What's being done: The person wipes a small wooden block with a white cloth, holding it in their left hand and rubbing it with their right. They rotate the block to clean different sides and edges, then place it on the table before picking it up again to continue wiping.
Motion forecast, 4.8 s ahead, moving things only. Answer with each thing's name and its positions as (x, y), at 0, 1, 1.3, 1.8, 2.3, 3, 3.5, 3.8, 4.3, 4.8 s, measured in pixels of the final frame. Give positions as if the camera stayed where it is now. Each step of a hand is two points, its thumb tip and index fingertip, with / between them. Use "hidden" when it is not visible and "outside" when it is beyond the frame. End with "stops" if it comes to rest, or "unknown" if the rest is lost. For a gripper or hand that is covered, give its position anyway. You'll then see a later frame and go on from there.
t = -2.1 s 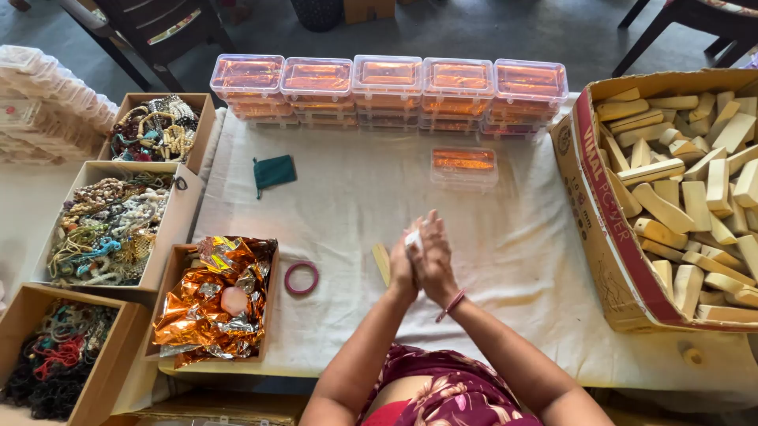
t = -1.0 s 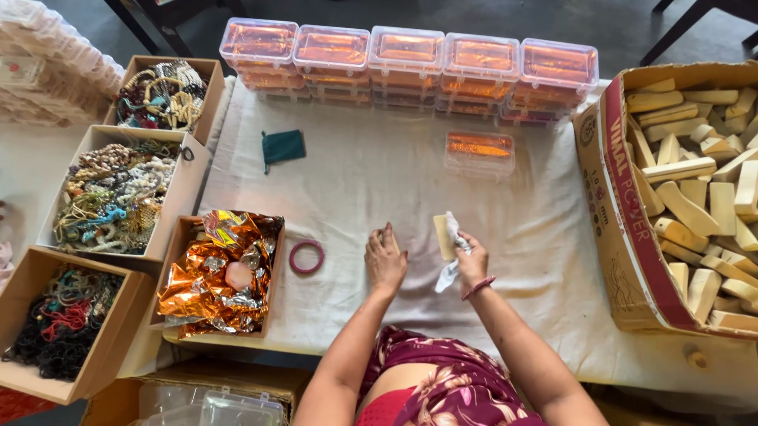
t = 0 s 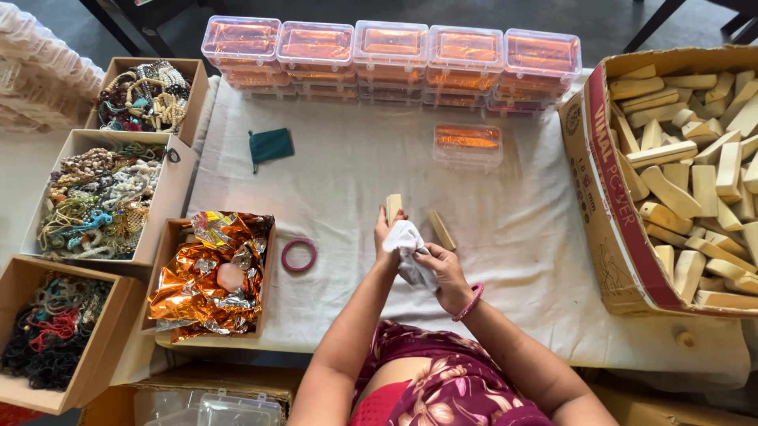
white cloth: (409, 251) (418, 226) (444, 214) (420, 232) (441, 234) (452, 207) (440, 209) (439, 224) (446, 223) (427, 271)
small pale wooden block: (393, 213) (436, 225) (451, 229) hidden hidden (449, 256) (444, 256) (425, 235) (439, 257) (420, 231)
left hand: (399, 210)/(387, 201) (419, 230)/(434, 220) (454, 241)/(444, 217) (413, 223)/(437, 223) (439, 238)/(431, 217) (456, 236)/(458, 226) (443, 227)/(455, 228) (416, 213)/(425, 206) (443, 231)/(450, 238) (415, 226)/(413, 217)
right hand: (423, 252)/(414, 247) (421, 244)/(428, 220) (460, 222)/(446, 217) (426, 238)/(424, 222) (440, 237)/(433, 225) (470, 206)/(465, 203) (444, 217)/(445, 205) (441, 237)/(441, 222) (438, 216)/(439, 218) (425, 238)/(419, 234)

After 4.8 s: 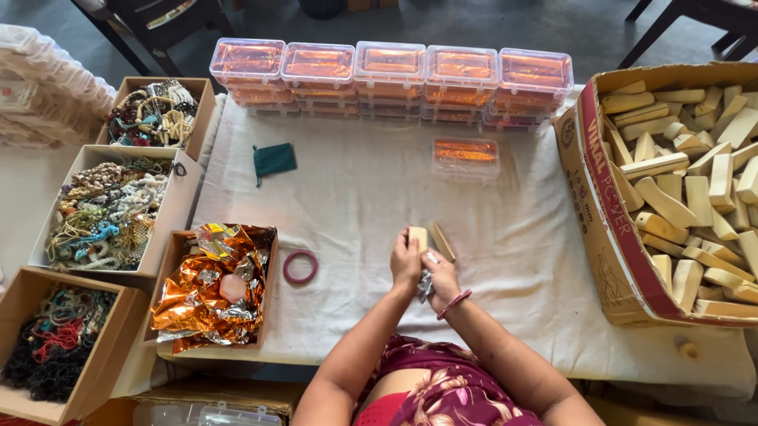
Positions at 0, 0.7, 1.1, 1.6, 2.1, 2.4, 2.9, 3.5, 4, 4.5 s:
white cloth: (426, 282) (432, 247) (436, 226) (430, 234) (433, 228) (447, 236) (422, 240) (428, 238) (419, 226) (447, 251)
small pale wooden block: (418, 241) (417, 251) (429, 272) (427, 273) (425, 260) (424, 252) hidden hidden hidden (409, 262)
left hand: (413, 237)/(411, 228) (410, 245)/(404, 232) (425, 245)/(441, 243) (423, 241)/(439, 246) (426, 246)/(436, 241) (413, 237)/(423, 235) (415, 237)/(423, 230) (423, 241)/(435, 237) (414, 230)/(436, 227) (410, 247)/(412, 249)
right hand: (423, 249)/(417, 245) (423, 270)/(424, 252) (429, 240)/(424, 225) (432, 237)/(431, 228) (425, 242)/(423, 230) (446, 234)/(440, 231) (416, 257)/(419, 236) (418, 261)/(421, 238) (413, 254)/(410, 233) (439, 254)/(444, 236)

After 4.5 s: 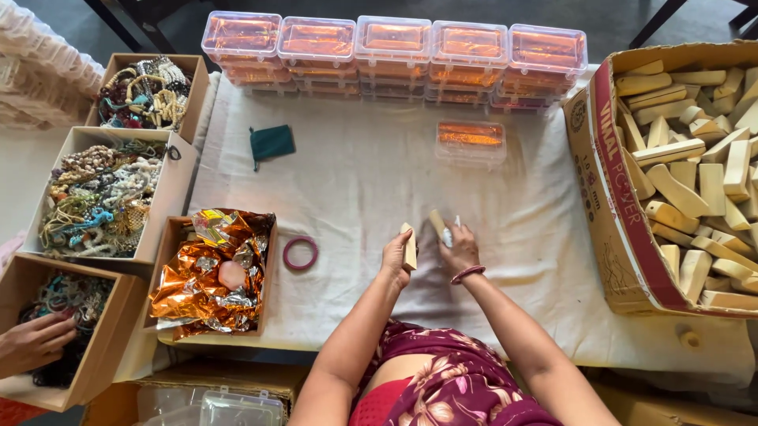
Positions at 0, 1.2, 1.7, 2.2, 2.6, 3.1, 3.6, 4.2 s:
white cloth: (448, 234) (437, 230) (456, 252) (413, 245) (412, 242) (418, 234) (449, 251) (476, 255)
small pale wooden block: (409, 245) (423, 237) (427, 241) (428, 233) (427, 231) hidden hidden (398, 232)
left hand: (410, 230)/(412, 232) (431, 241)/(426, 224) (423, 233)/(431, 229) (394, 226)/(428, 227) (391, 227)/(424, 226) (395, 223)/(425, 224) (429, 235)/(427, 214) (448, 236)/(437, 208)
right hand: (440, 238)/(444, 219) (423, 250)/(438, 222) (461, 264)/(456, 242) (404, 280)/(409, 240) (404, 269)/(410, 235) (408, 246)/(416, 221) (457, 243)/(465, 228) (486, 265)/(482, 251)

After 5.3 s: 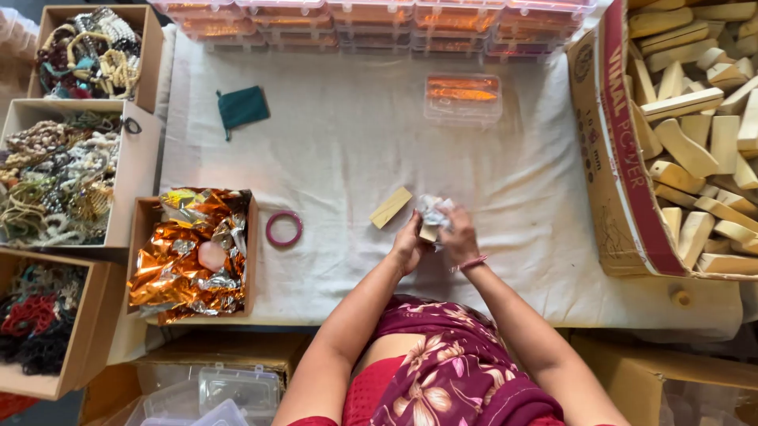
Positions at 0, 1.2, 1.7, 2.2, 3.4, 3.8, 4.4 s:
white cloth: (435, 211) (444, 209) (450, 209) (441, 225) (425, 192) (411, 191) (433, 197)
small pale wooden block: (391, 207) (391, 207) (402, 201) (421, 205) (417, 235) hidden hidden
small pale wooden block: (428, 230) (438, 231) (426, 225) (435, 217) (427, 246) hidden hidden
left hand: (416, 209)/(434, 214) (433, 228)/(433, 220) (393, 211)/(395, 188) (419, 229)/(419, 199) (416, 205)/(429, 205) (411, 206)/(424, 198) (423, 224)/(422, 191)
right hand: (447, 222)/(442, 205) (442, 211)/(443, 197) (428, 232)/(440, 199) (431, 213)/(437, 203) (414, 205)/(419, 178) (404, 228)/(405, 199) (439, 218)/(433, 201)

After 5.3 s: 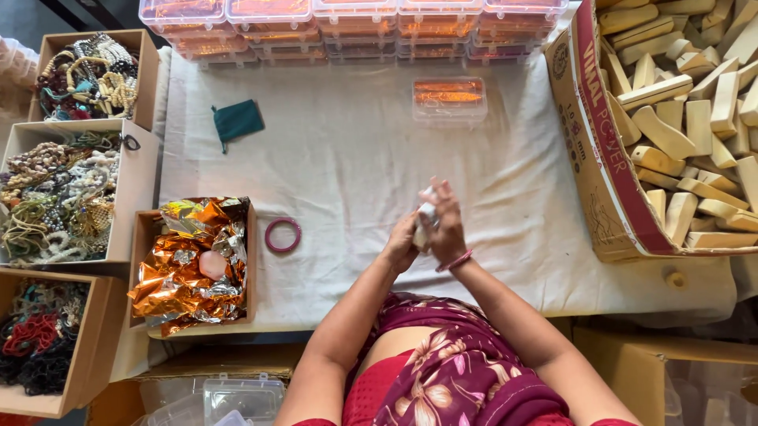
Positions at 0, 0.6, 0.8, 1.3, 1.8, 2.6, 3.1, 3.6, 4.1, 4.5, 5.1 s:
white cloth: (428, 207) (432, 200) (452, 218) (424, 198) (440, 205) (437, 195) (443, 201) (435, 184) (438, 202) (448, 186) (438, 188)
small pale wooden block: (418, 234) (425, 234) (439, 217) (435, 219) (430, 221) (425, 222) (434, 216) (425, 232) (407, 202) (431, 224) (425, 227)
small pale wooden block: hidden (429, 237) (445, 222) (441, 223) (437, 224) (431, 224) (440, 221) (431, 237) (414, 203) (437, 231) hidden
left hand: (418, 210)/(431, 208) (424, 214)/(436, 215) (438, 224)/(437, 205) (412, 210)/(429, 206) (445, 232)/(439, 208) (444, 230)/(437, 212) (443, 226)/(442, 203) (423, 206)/(436, 203) (419, 202)/(401, 199) (423, 209)/(432, 201) (420, 205)/(431, 194)
right hand: (416, 217)/(418, 197) (425, 197)/(430, 189) (438, 191)/(431, 207) (407, 218)/(415, 190) (440, 190)/(427, 197) (437, 196)/(439, 198) (441, 187)/(426, 198) (421, 195)/(433, 172) (428, 211)/(432, 203) (434, 198)/(447, 173) (438, 200)/(442, 178)

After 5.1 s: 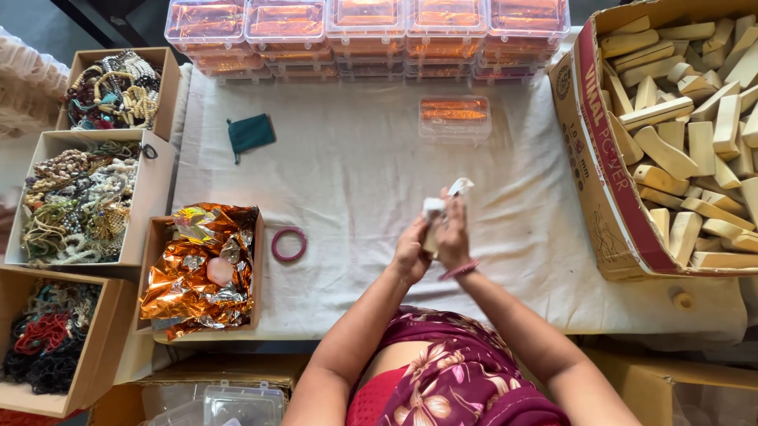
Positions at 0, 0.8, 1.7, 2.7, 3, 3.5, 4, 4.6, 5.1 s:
white cloth: (442, 201) (443, 208) (448, 211) (442, 209) (448, 202) (433, 220) (446, 211) (443, 210) (431, 218)
small pale wooden block: hidden hidden (425, 237) (440, 245) (444, 246) (471, 227) hidden hidden (470, 227)
left hand: (424, 217)/(435, 207) (438, 239)/(437, 213) (424, 250)/(399, 211) (426, 234)/(422, 220) (423, 234)/(419, 219) (420, 235)/(421, 220) stops
right hand: (441, 212)/(446, 191) (440, 205)/(435, 203) (439, 231)/(439, 215) (449, 221)/(445, 203) (439, 227)/(443, 201) (420, 249)/(428, 212) (426, 242)/(435, 209) (422, 242)/(430, 210) (414, 254)/(422, 215)

